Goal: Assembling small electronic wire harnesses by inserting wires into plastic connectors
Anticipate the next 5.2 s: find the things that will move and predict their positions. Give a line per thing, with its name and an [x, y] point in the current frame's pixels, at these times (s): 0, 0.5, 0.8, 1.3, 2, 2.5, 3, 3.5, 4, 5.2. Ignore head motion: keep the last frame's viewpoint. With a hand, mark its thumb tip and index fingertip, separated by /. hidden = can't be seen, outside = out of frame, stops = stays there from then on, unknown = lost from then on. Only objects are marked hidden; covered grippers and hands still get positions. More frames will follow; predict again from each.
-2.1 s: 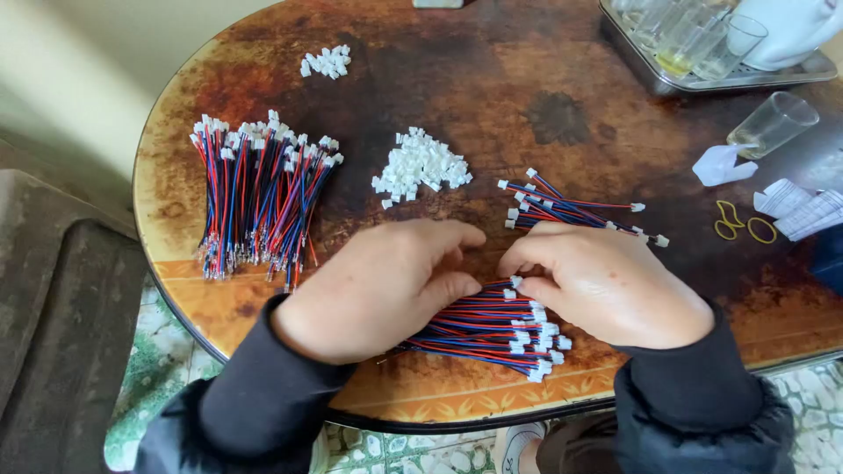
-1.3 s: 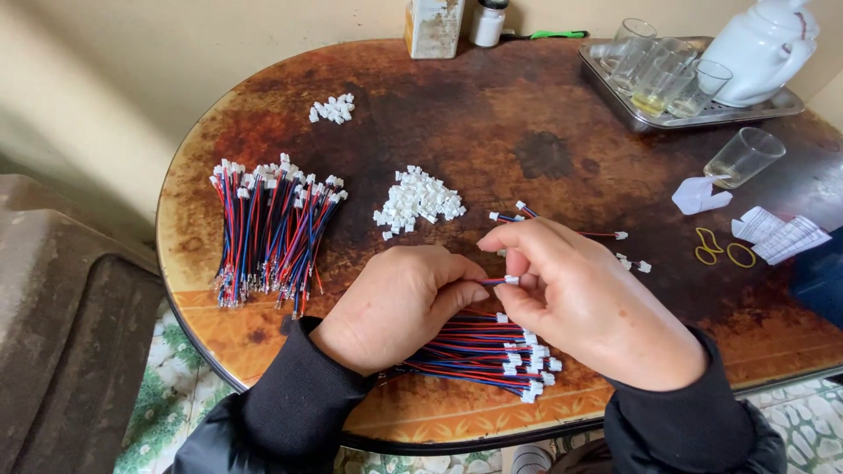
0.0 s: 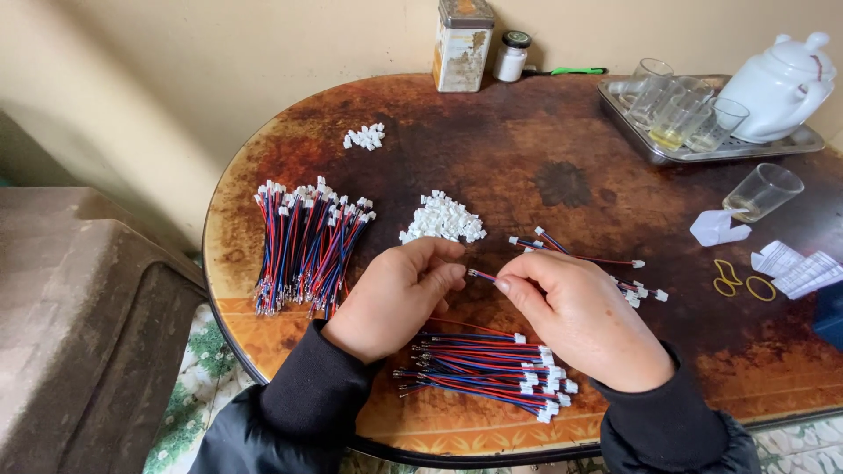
left hand: [458, 272]/[466, 259] [464, 272]/[468, 279] [463, 275]/[463, 286] [472, 286]/[471, 297] [421, 257]/[431, 249] [432, 263]/[437, 246] [430, 254]/[428, 252] [465, 259]/[471, 252] [479, 290]/[484, 272] [463, 281]/[474, 270]
right hand: [503, 282]/[503, 292] [497, 277]/[491, 276] [486, 284]/[486, 290] [495, 296]/[491, 304] [495, 274]/[499, 295] [498, 279]/[501, 295] [501, 281]/[505, 297] [513, 280]/[511, 290] [499, 283]/[495, 294] [501, 291]/[499, 308]

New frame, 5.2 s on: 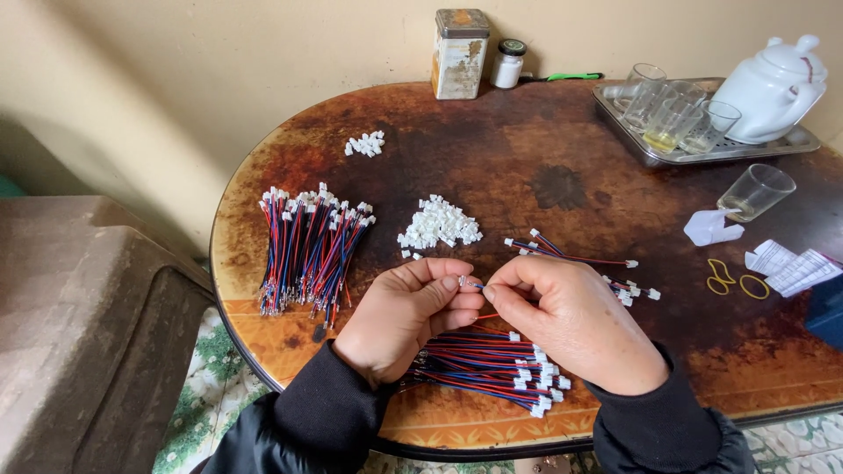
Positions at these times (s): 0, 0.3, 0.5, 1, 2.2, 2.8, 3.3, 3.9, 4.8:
left hand: [458, 282]/[468, 272] [458, 283]/[470, 273] [459, 284]/[471, 275] [464, 284]/[470, 275] [459, 283]/[462, 265] [459, 286]/[461, 262] [460, 286]/[461, 264] [458, 288]/[461, 264] [461, 324]/[452, 321]
right hand: [493, 292]/[492, 307] [492, 291]/[489, 305] [495, 291]/[492, 308] [490, 291]/[492, 309] [481, 283]/[477, 293] [495, 294]/[500, 303] [499, 288]/[500, 299] [492, 284]/[494, 299] [516, 331]/[521, 329]

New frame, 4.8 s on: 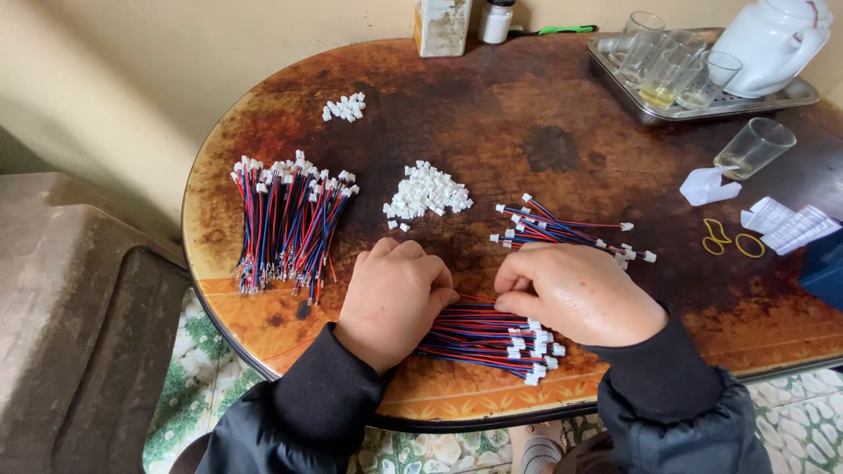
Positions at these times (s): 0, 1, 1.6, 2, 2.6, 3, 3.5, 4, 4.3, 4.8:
red, blue and black wire harness: [477, 302] [497, 259] [459, 258] [462, 249] [465, 240] [458, 252] [492, 231] [483, 242] [468, 258] [459, 264]
small white plastic connector: hidden hidden hidden hidden hidden hidden [403, 228] [428, 243] [449, 255] [437, 259]
left hand: [450, 294]/[441, 291] [474, 264]/[473, 268] [451, 259]/[455, 269] [453, 262]/[453, 233] [446, 245]/[447, 254] [442, 244]/[446, 255] [400, 231]/[407, 220] [426, 225]/[430, 223] [437, 255]/[448, 247] [428, 258]/[447, 249]
right hand: [507, 299]/[512, 297] [524, 261]/[517, 260] [464, 264]/[461, 249] [475, 250]/[478, 257] [477, 246]/[478, 226] [472, 250]/[469, 259] [506, 234]/[508, 253] [496, 245]/[503, 268] [484, 261]/[483, 277] [477, 268]/[477, 285]

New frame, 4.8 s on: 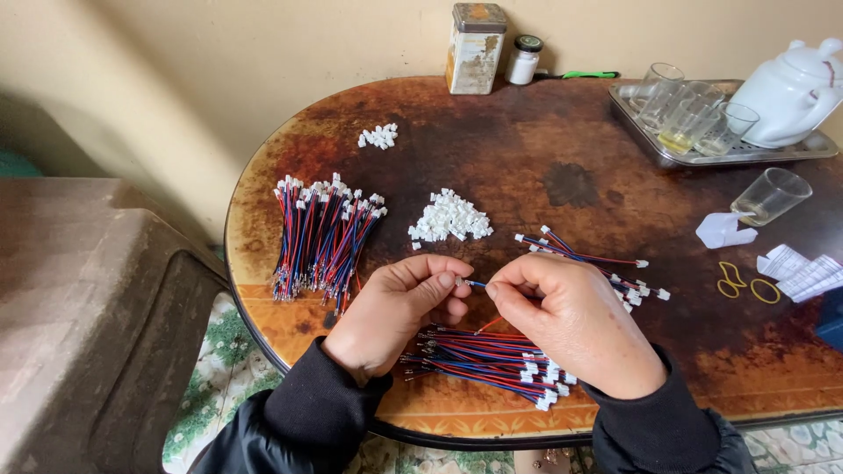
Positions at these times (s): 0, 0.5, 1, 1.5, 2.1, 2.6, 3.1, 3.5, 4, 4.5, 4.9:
right hand: [498, 291]/[497, 307] [495, 288]/[496, 307] [494, 291]/[495, 309] [495, 291]/[497, 309] [489, 291]/[491, 307] [489, 295]/[497, 312] [486, 295]/[484, 305] [488, 290]/[490, 300] [487, 288]/[485, 300] [477, 283]/[470, 295] [478, 280]/[479, 296]

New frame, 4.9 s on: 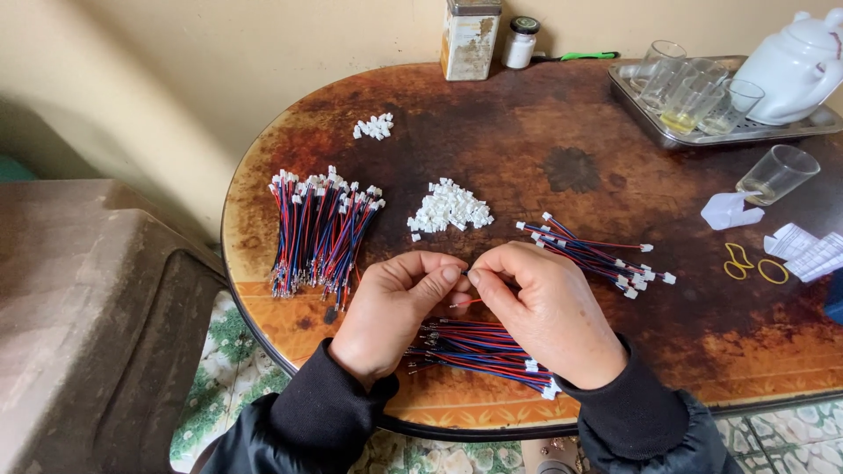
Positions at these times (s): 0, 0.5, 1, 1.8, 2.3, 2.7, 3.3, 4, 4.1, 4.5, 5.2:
red, blue and black wire harness: [468, 275] [466, 268] [468, 272] [466, 269] [469, 270] [462, 262] [556, 262] hidden hidden hidden hidden
small white plastic connector: [458, 265] [454, 264] [456, 272] [454, 269] [456, 270] [454, 262] [519, 255] hidden hidden hidden hidden
left hand: [455, 272]/[463, 271] [445, 262]/[455, 265] [443, 267]/[448, 250] [444, 265]/[446, 250] [445, 270]/[449, 251] [445, 266]/[447, 250] [490, 328]/[491, 316] [484, 329]/[487, 282] [484, 329]/[488, 282] [486, 325]/[485, 322] [485, 325]/[487, 320]
right hand: [479, 271]/[480, 288] [474, 271]/[466, 267] [482, 274]/[486, 285] [480, 267]/[483, 280] [480, 268]/[483, 280] [471, 265]/[471, 271] [547, 273]/[539, 261] [557, 316]/[557, 304] [554, 325]/[537, 299] [549, 301]/[537, 295] [544, 315]/[531, 306]

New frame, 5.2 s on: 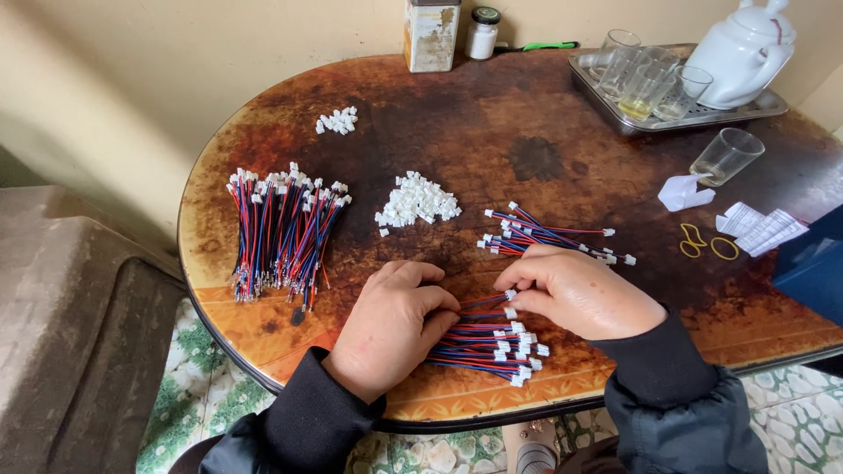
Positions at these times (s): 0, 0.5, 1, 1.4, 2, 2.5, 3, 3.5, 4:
red, blue and black wire harness: [479, 300] [474, 265] [477, 225] [511, 207] [473, 250] [451, 253] [442, 268] [443, 265] [435, 265]
left hand: [454, 315]/[456, 310] [464, 317]/[455, 313] [456, 312]/[448, 300] [444, 252]/[445, 235] [462, 263]/[464, 265] [423, 261]/[424, 268] [431, 269]/[435, 272] stops
right hand: [512, 301]/[500, 294] [510, 250]/[509, 252] [529, 234]/[520, 227] [550, 215]/[540, 213] [506, 250]/[497, 237] [503, 241]/[494, 220] [470, 277]/[467, 274] [472, 277]/[470, 276] [453, 274]/[452, 282]

